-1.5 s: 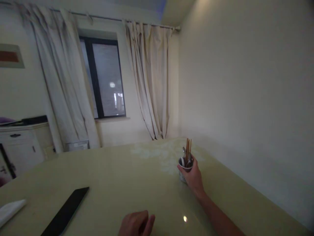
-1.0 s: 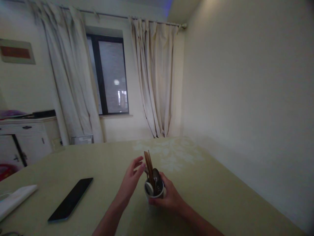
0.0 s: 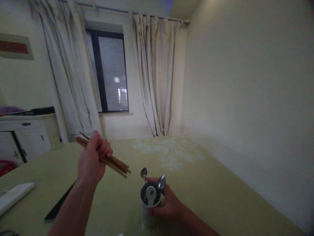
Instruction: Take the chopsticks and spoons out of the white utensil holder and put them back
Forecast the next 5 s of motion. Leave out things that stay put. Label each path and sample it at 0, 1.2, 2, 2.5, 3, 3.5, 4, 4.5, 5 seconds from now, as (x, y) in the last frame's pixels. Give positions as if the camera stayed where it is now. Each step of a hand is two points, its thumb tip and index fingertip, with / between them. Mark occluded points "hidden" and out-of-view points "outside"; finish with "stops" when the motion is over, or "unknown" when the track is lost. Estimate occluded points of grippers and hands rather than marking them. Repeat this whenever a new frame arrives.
bundle of wooden chopsticks: (103, 155) (133, 187) (130, 189) (132, 186) stops
small long-handled metal spoon: (145, 178) (147, 181) (147, 181) (147, 181) (151, 183) (155, 169) (142, 167) (140, 173) (131, 176)
white ceramic soup spoon: (151, 195) (155, 194) (155, 194) (155, 194) (157, 199) (156, 199) stops
left hand: (104, 130)/(99, 149) (140, 191)/(138, 177) (122, 186)/(126, 178) (136, 177)/(146, 175) (147, 183)/(155, 186) (147, 185)/(158, 189) (131, 172)/(130, 171) (132, 178)/(137, 178) (123, 178)/(126, 179)
right hand: (149, 218)/(149, 181) (151, 218)/(150, 180) (151, 217)/(150, 179) (155, 218)/(152, 172) (162, 166)/(156, 163) (160, 148)/(161, 150) (156, 160)/(156, 160) (149, 168)/(149, 168) (163, 191)/(158, 172)

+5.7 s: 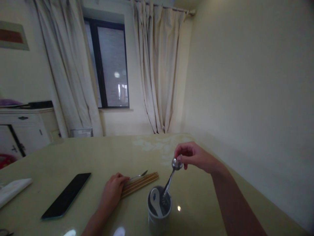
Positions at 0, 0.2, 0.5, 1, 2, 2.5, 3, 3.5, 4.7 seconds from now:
bundle of wooden chopsticks: (137, 186) (137, 186) (137, 186) (137, 186) (137, 186) (137, 186) (137, 186) (137, 186) (143, 180)
small long-handled metal spoon: (135, 177) (137, 176) (137, 177) (137, 177) (137, 177) (137, 177) (137, 177) (137, 177) (143, 173)
large metal spoon: (171, 176) (162, 159) (157, 164) (141, 169) (134, 176) (134, 176) (134, 176) (134, 176) (137, 172)
white ceramic soup spoon: (156, 201) (156, 201) (156, 201) (156, 201) (159, 191) (147, 168) (127, 169) (126, 175) (120, 176)
left hand: (124, 180)/(131, 180) (126, 181)/(132, 181) (129, 175)/(134, 172) (132, 176)/(137, 175) (125, 178)/(130, 177) (136, 178)/(141, 169) (121, 173)/(125, 172) (119, 177)/(123, 177) (138, 184)/(142, 181)
right hand: (175, 159)/(175, 159) (175, 149)/(173, 145) (159, 151)/(160, 154) (148, 163)/(148, 166) (158, 176)/(159, 176) (151, 164)/(150, 162) (161, 167)/(159, 169) (164, 174)/(161, 180) (164, 171)/(160, 178)

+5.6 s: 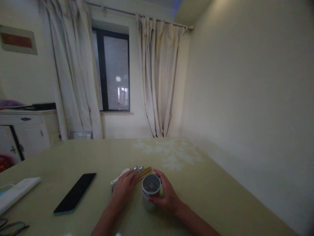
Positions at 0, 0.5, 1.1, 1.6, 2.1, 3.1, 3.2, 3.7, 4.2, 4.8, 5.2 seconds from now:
white utensil holder: (151, 193) (143, 180) (150, 186) (158, 204) (157, 204) (157, 204) (157, 204) (157, 204) (157, 204) (158, 202) (159, 192)
bundle of wooden chopsticks: (142, 175) hidden hidden (149, 183) stops
small long-handled metal spoon: (139, 170) hidden hidden (148, 176) stops
large metal spoon: (135, 170) hidden hidden (145, 174) stops
white ceramic soup spoon: (121, 176) (126, 175) (133, 175) (136, 175) stops
wooden chopstick: hidden hidden hidden hidden hidden (175, 165) (176, 168) (162, 178) (158, 178) (160, 178) (161, 169)
wooden chopstick: hidden hidden hidden hidden hidden hidden hidden hidden (153, 177) (185, 164) (167, 169)
left hand: (135, 176)/(137, 173) (129, 181)/(134, 172) (139, 184)/(143, 176) (140, 186)/(143, 178) (143, 189)/(143, 192) (140, 183)/(142, 185) (141, 186)/(142, 188) (141, 190)/(142, 191) (147, 184)/(147, 187) (159, 217)/(159, 183) (161, 204)/(158, 176)
right hand: (148, 202)/(153, 170) (137, 191)/(147, 163) (146, 201)/(146, 176) (164, 226)/(151, 190) (167, 170)/(163, 175) (185, 160)/(184, 157) (183, 161)/(181, 158) (162, 176)/(161, 175) (158, 175)/(156, 180) (190, 157)/(188, 159) (166, 169)/(166, 173)

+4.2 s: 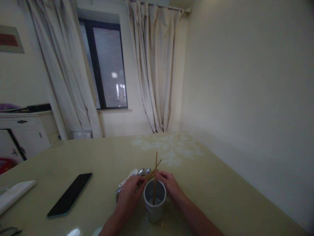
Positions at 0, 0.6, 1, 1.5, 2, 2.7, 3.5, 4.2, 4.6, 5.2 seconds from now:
white utensil holder: (155, 201) (155, 200) (157, 190) stops
wooden chopstick: (156, 176) (156, 176) (158, 166) (159, 167) (159, 167) (159, 167) (159, 167) (159, 167) (159, 167) hidden
wooden chopstick: (150, 175) (182, 161) (164, 167) (160, 167) (160, 167) (160, 167) (160, 167) (160, 167) (160, 167) hidden
wooden chopstick: hidden hidden hidden hidden (153, 174) (182, 161) (167, 170) (167, 170) (167, 170) hidden
wooden chopstick: hidden hidden hidden hidden hidden hidden (158, 173) (179, 164) (169, 170) hidden
wooden chopstick: hidden hidden hidden hidden hidden hidden hidden hidden (148, 176) (161, 167)
left hand: (144, 182)/(145, 185) (156, 216)/(156, 180) (158, 203)/(155, 173) (138, 186)/(139, 188) (144, 182)/(147, 183) (138, 184)/(139, 186) (146, 180)/(148, 181) (136, 183)/(138, 184) (138, 180)/(140, 182) (144, 178)/(147, 178)
right hand: (155, 173)/(154, 177) (188, 153)/(186, 154) (163, 166)/(164, 170) (163, 166)/(161, 174) (158, 170)/(160, 178) (192, 153)/(189, 152) (166, 163)/(165, 167) (188, 155)/(186, 155) (170, 163)/(165, 170) (168, 161)/(168, 164)

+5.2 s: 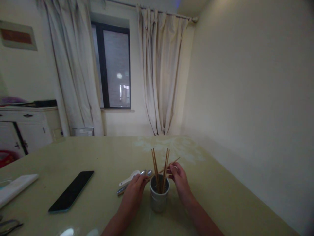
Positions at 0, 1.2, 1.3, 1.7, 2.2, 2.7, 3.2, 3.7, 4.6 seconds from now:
small long-handled metal spoon: (148, 173) (148, 173) (148, 173) (148, 173) (146, 180) (139, 162) (156, 176) (179, 159) (174, 182)
wooden chopstick: (164, 169) (173, 174) (173, 174) (173, 174) (173, 174) hidden hidden hidden hidden
wooden chopstick: hidden (161, 174) (167, 167) (200, 163) (175, 170) hidden hidden hidden hidden
left hand: (145, 180)/(149, 180) (148, 182)/(151, 181) (142, 178)/(145, 177) (134, 183)/(136, 183) (135, 182)/(138, 184) (134, 174)/(135, 172) (147, 183)/(150, 179) (157, 189)/(149, 170) (159, 172)/(162, 180)
right hand: (171, 164)/(170, 166) (165, 170)/(164, 173) (174, 163)/(172, 165) (209, 158)/(204, 154) (177, 167)/(179, 158) (175, 169)/(178, 163) (168, 176)/(166, 170) (198, 159)/(197, 160) (182, 165)/(181, 165)

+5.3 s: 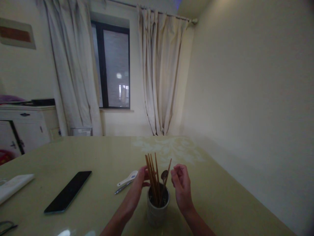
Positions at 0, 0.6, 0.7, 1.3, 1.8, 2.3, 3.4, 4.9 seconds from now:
white utensil holder: (158, 206) (158, 206) (158, 206) (158, 206) (160, 204) (161, 202) (161, 202) (160, 198)
large metal spoon: (126, 186) (141, 179) (142, 182) (157, 176) (181, 179) (168, 174) stops
white ceramic soup spoon: (129, 178) (129, 178) (129, 178) (129, 178) (129, 178) (129, 178) (168, 181) (159, 192)
left hand: (141, 168)/(151, 168) (132, 182)/(135, 181) (134, 183)/(137, 183) (145, 176)/(148, 178) (158, 211)/(158, 180) (144, 175)/(147, 177) (152, 191)/(150, 197) (163, 209)/(157, 175)
right hand: (173, 170)/(174, 171) (170, 167)/(169, 175) (167, 168)/(167, 175) (169, 166)/(167, 169) (195, 161)/(193, 160) (173, 169)/(173, 170) (170, 186)/(168, 175) (175, 170)/(173, 164)

